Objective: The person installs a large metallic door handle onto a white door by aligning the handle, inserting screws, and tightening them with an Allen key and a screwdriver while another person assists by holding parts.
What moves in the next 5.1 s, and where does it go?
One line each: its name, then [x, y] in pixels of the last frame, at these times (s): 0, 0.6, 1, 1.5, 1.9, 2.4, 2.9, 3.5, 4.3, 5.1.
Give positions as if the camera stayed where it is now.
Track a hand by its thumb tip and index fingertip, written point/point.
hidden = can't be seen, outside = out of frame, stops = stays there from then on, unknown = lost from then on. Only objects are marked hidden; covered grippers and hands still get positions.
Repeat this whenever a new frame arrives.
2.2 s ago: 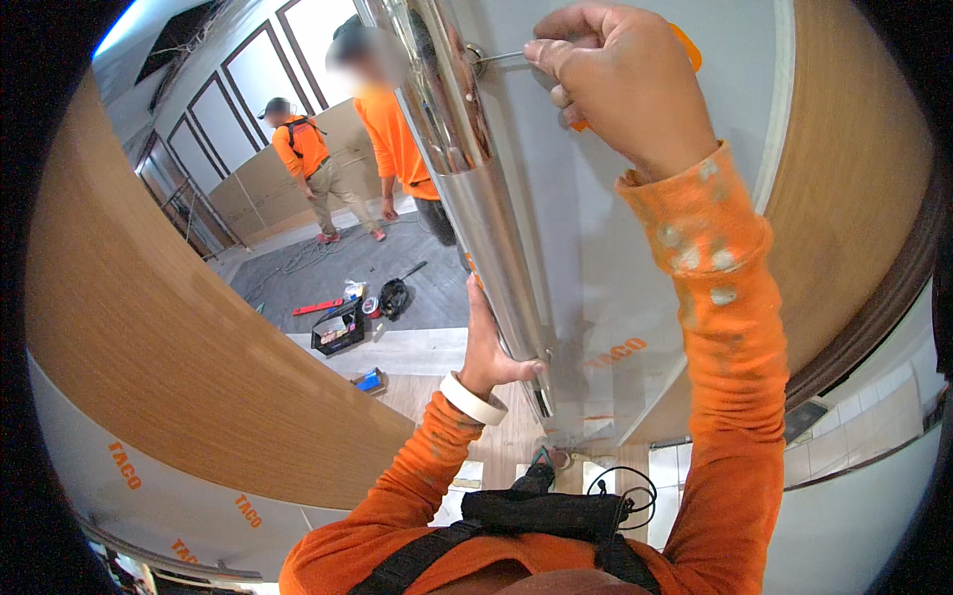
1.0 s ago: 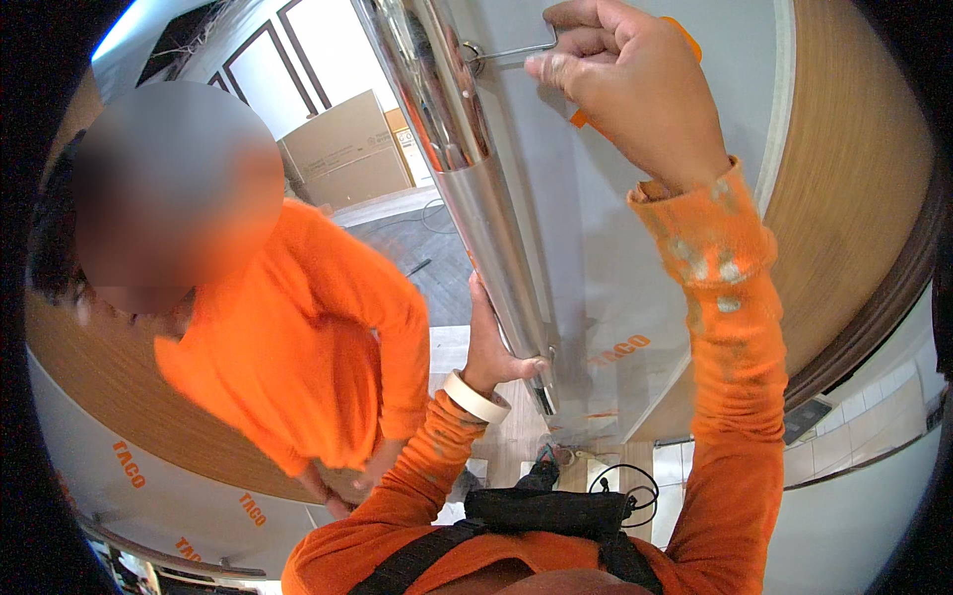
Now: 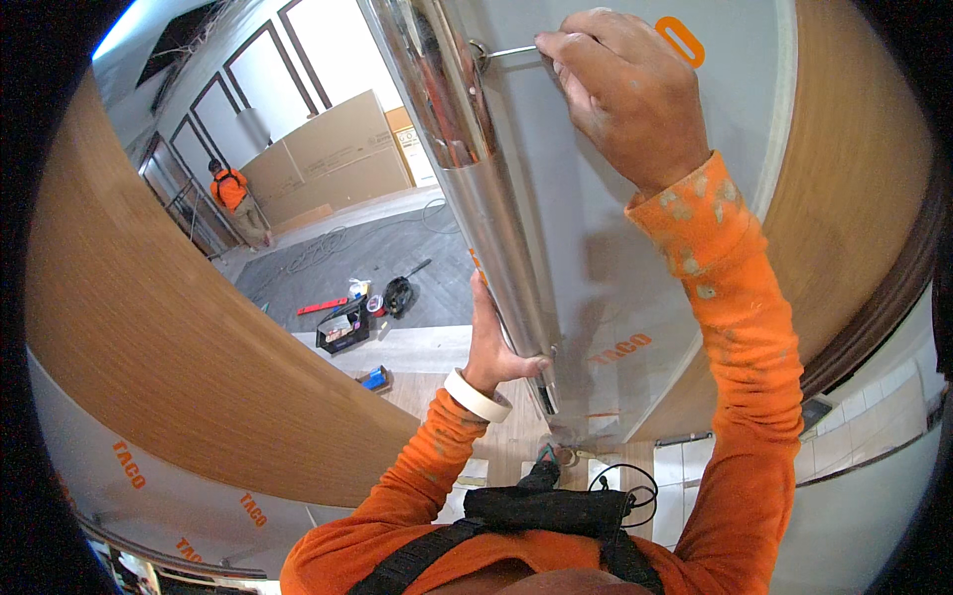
small metal Allen key: [515, 51] [510, 55] [507, 50] [507, 52] [543, 42] [547, 38] [513, 54] [510, 53] [508, 52] [644, 173]
right hand: [572, 53]/[569, 45] [556, 62]/[550, 51] [552, 43]/[555, 35] [550, 48]/[551, 36] [601, 37]/[597, 29] [609, 42]/[597, 28] [574, 63]/[578, 60] [566, 58]/[572, 58] [562, 48]/[562, 42] [650, 172]/[648, 142]

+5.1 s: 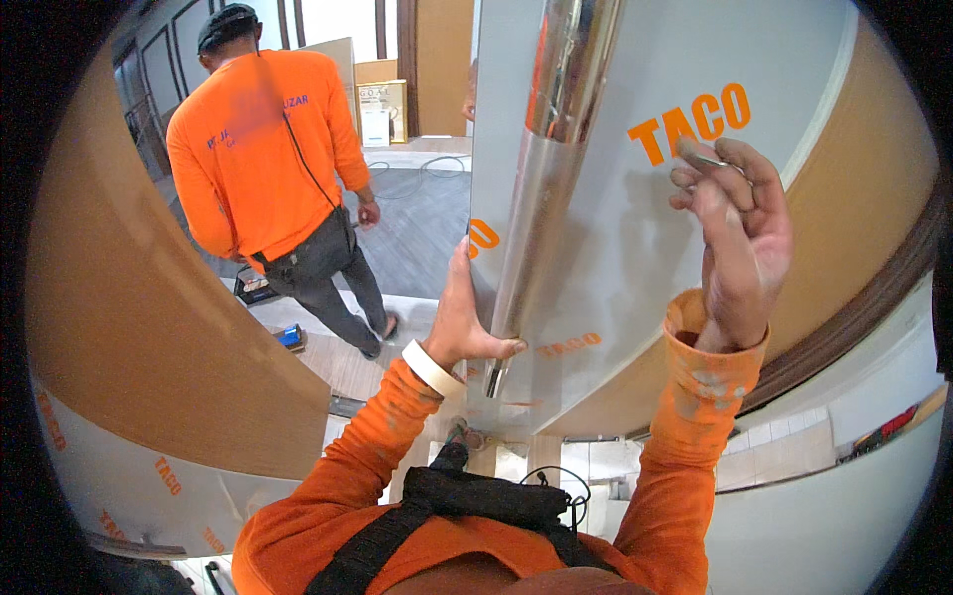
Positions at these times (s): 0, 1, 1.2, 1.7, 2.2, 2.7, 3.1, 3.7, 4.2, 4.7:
small metal Allen key: [712, 162] [576, 47] [581, 49] [576, 47] [580, 50] [614, 92] [576, 60] [572, 68] [582, 47] [585, 47]
right hand: [723, 163]/[722, 134] [605, 75]/[596, 67] [620, 76]/[606, 69] [607, 67]/[599, 71] [605, 37]/[590, 37] [645, 70]/[630, 80] [592, 74]/[594, 76] [607, 79]/[597, 79] [614, 66]/[601, 68] [615, 57]/[610, 61]

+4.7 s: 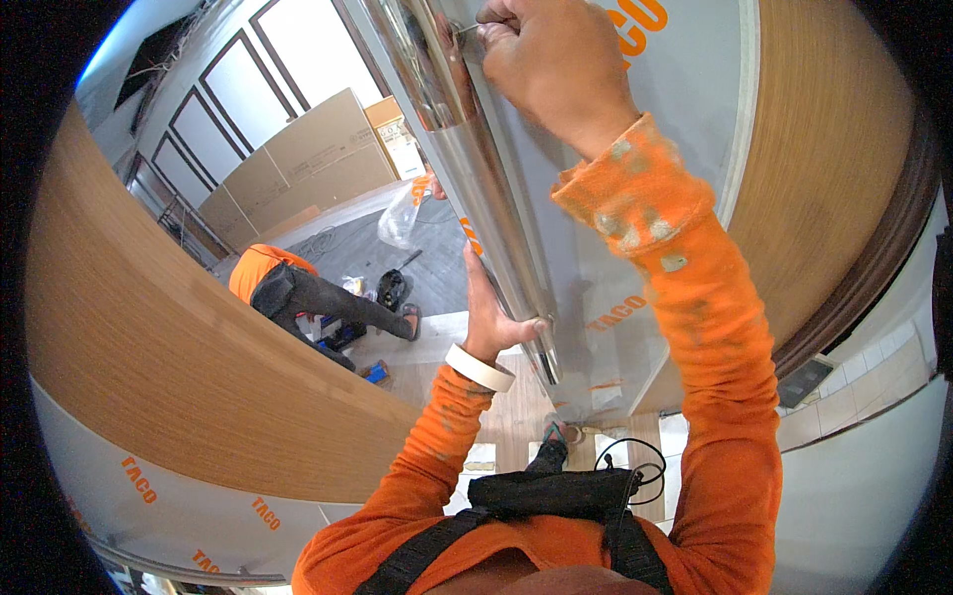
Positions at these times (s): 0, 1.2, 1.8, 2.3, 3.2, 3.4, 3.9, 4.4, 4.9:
small metal Allen key: [468, 28] [709, 50] [599, 166] outside [443, 113] [483, 98] [459, 136] [440, 211] [443, 194]
left hand: [547, 328]/[469, 235] [553, 322]/[481, 231] [529, 326]/[506, 233] [591, 248]/[648, 192] [539, 359]/[603, 343] [548, 323]/[603, 311] [543, 331]/[591, 319] [521, 368]/[566, 360] [524, 357]/[576, 343]
right hand: [495, 22]/[501, 27] [707, 23]/[701, 23] [609, 105]/[638, 83] outside [448, 164]/[413, 108] [485, 137]/[457, 96] [452, 163]/[441, 136] [418, 186]/[454, 203] [438, 205]/[440, 178]

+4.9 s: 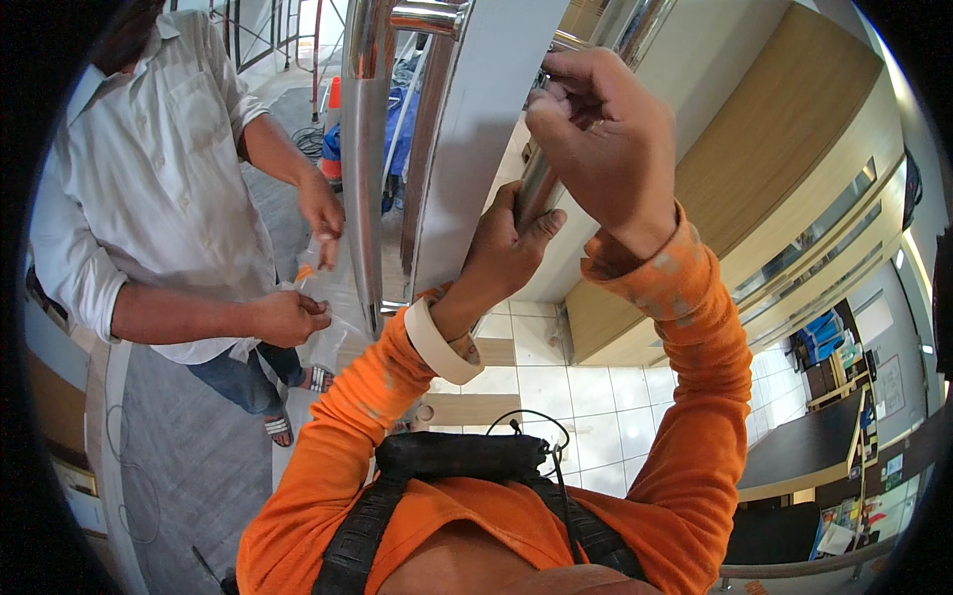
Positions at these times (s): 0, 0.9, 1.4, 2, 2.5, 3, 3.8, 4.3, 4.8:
small metal Allen key: [539, 86] [554, 60] [516, 62] [531, 33] [542, 12] [544, 35] [524, 50] [518, 72] [513, 90]
left hand: [560, 213]/[534, 193] [559, 223]/[535, 211] [542, 213]/[520, 199] [552, 183]/[526, 170] [558, 183]/[531, 167] [553, 204]/[527, 184] [546, 218]/[520, 199] [535, 215]/[510, 197] [540, 212]/[514, 193]
right hand: [547, 97]/[552, 65] [593, 83]/[580, 47] [559, 63]/[540, 42] [567, 22]/[546, 13] [553, 42]/[553, 23] [588, 62]/[551, 42] [561, 61]/[544, 50] [538, 66]/[527, 59] [522, 80]/[521, 76]

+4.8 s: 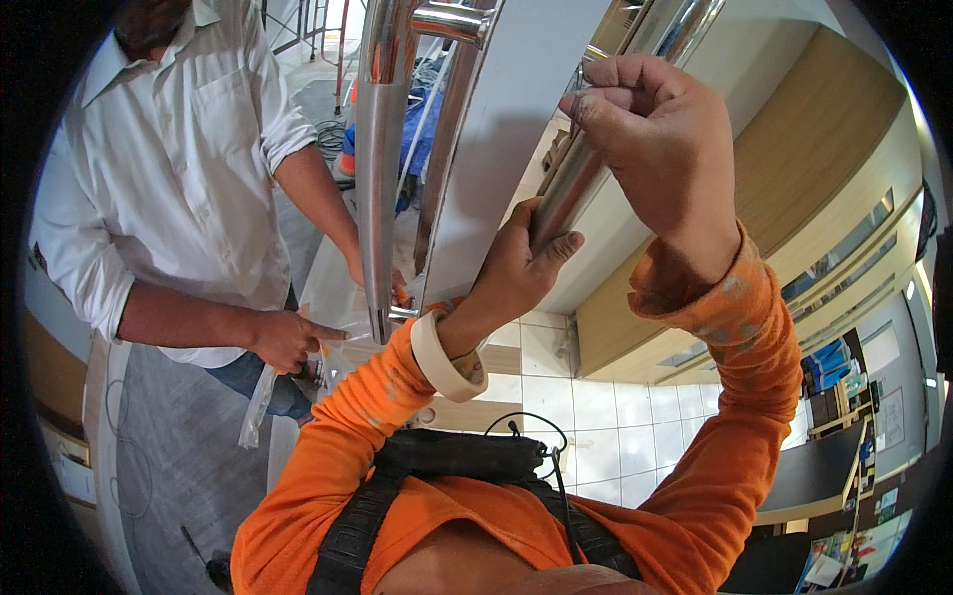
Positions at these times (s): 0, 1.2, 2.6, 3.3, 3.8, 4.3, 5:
small metal Allen key: [576, 101] [596, 35] hidden [543, 136] [611, 69] [589, 63] [584, 71]
left hand: [583, 236]/[553, 211] [594, 203]/[562, 183] [578, 222]/[551, 200] [567, 235]/[543, 212] [588, 224]/[561, 205] [577, 224]/[553, 206] [577, 223]/[553, 204]
right hand: [589, 91]/[585, 86] [649, 48]/[625, 22] [607, 72]/[599, 65] [553, 123]/[561, 120] [647, 98]/[624, 75] [630, 79]/[595, 52] [618, 73]/[612, 60]

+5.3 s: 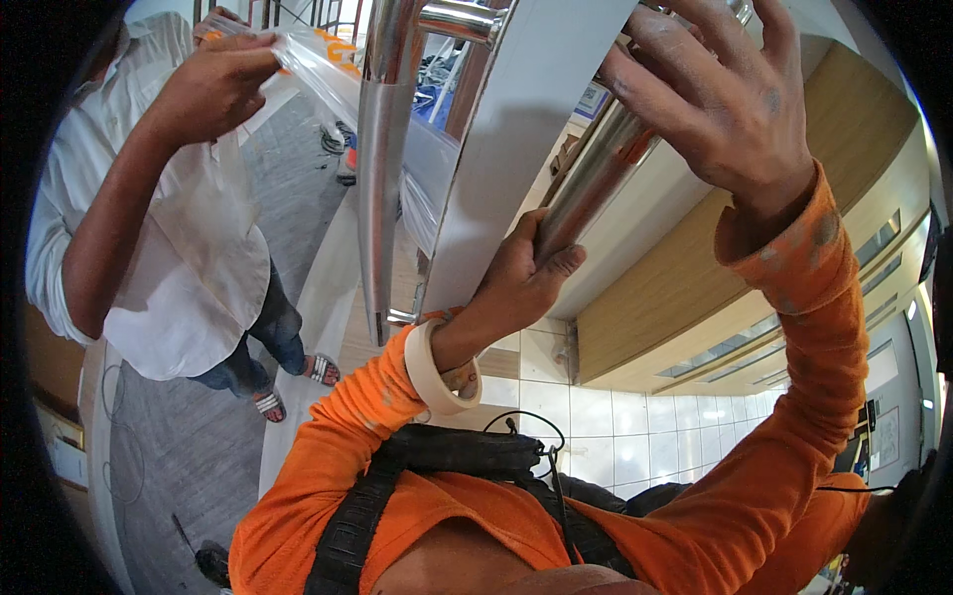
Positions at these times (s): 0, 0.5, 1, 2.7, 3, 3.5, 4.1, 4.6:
small metal Allen key: [596, 90] [581, 117] [637, 78] [587, 89] [593, 132] [620, 73] [600, 88] [584, 100]
right hand: [623, 51]/[626, 46] [596, 104]/[612, 110] [692, 109]/[660, 70] [629, 97]/[633, 85] [605, 146]/[609, 135] [679, 93]/[628, 63] [642, 57]/[631, 41] [592, 115]/[605, 110]

